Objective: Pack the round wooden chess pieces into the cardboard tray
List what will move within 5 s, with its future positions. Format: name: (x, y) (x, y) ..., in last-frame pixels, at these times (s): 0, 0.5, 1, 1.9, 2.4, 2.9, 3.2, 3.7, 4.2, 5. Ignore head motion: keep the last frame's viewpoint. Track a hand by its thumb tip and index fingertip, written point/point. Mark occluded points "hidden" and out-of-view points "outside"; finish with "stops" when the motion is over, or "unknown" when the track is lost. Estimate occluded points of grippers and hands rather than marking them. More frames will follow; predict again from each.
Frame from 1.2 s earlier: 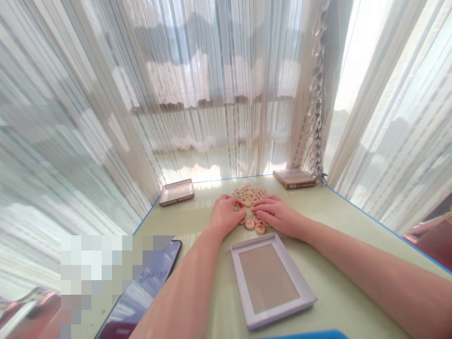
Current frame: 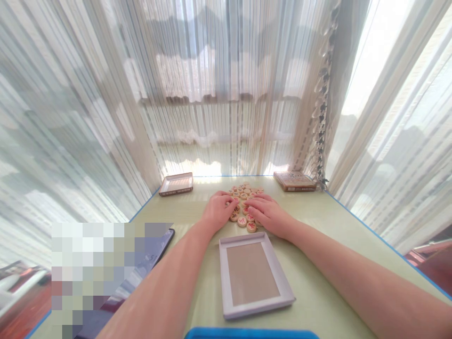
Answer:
left hand: (237, 200)/(237, 206) (222, 202)/(232, 196) (223, 206)/(234, 201) (225, 206)/(235, 202) (221, 202)/(231, 198) (218, 203)/(227, 201) (218, 203)/(228, 201) (220, 203)/(229, 202) (222, 200)/(229, 202) (222, 202)/(233, 197)
right hand: (250, 209)/(243, 204) (252, 206)/(246, 201) (259, 196)/(255, 194) (274, 193)/(269, 191) (274, 192)/(270, 192) (253, 209)/(247, 209) (255, 211)/(246, 210) (260, 206)/(252, 205) (258, 206)/(251, 206) (247, 237)/(246, 226)

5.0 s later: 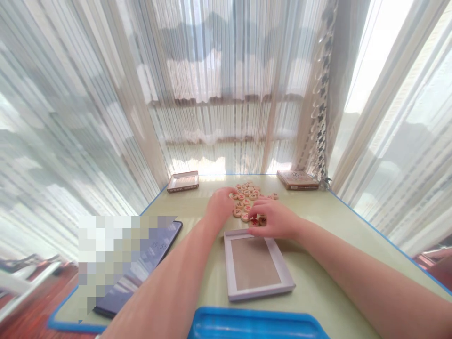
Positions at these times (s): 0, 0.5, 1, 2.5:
shallow white cardboard tray: (256, 263) (256, 263) (257, 259) (256, 231)
left hand: (226, 198)/(236, 193) (224, 199)/(232, 198) (249, 222)/(244, 221) (234, 208)/(231, 211)
right hand: (250, 229)/(249, 220) (256, 204)/(249, 206) (258, 204)/(259, 206) (253, 215)/(257, 216)

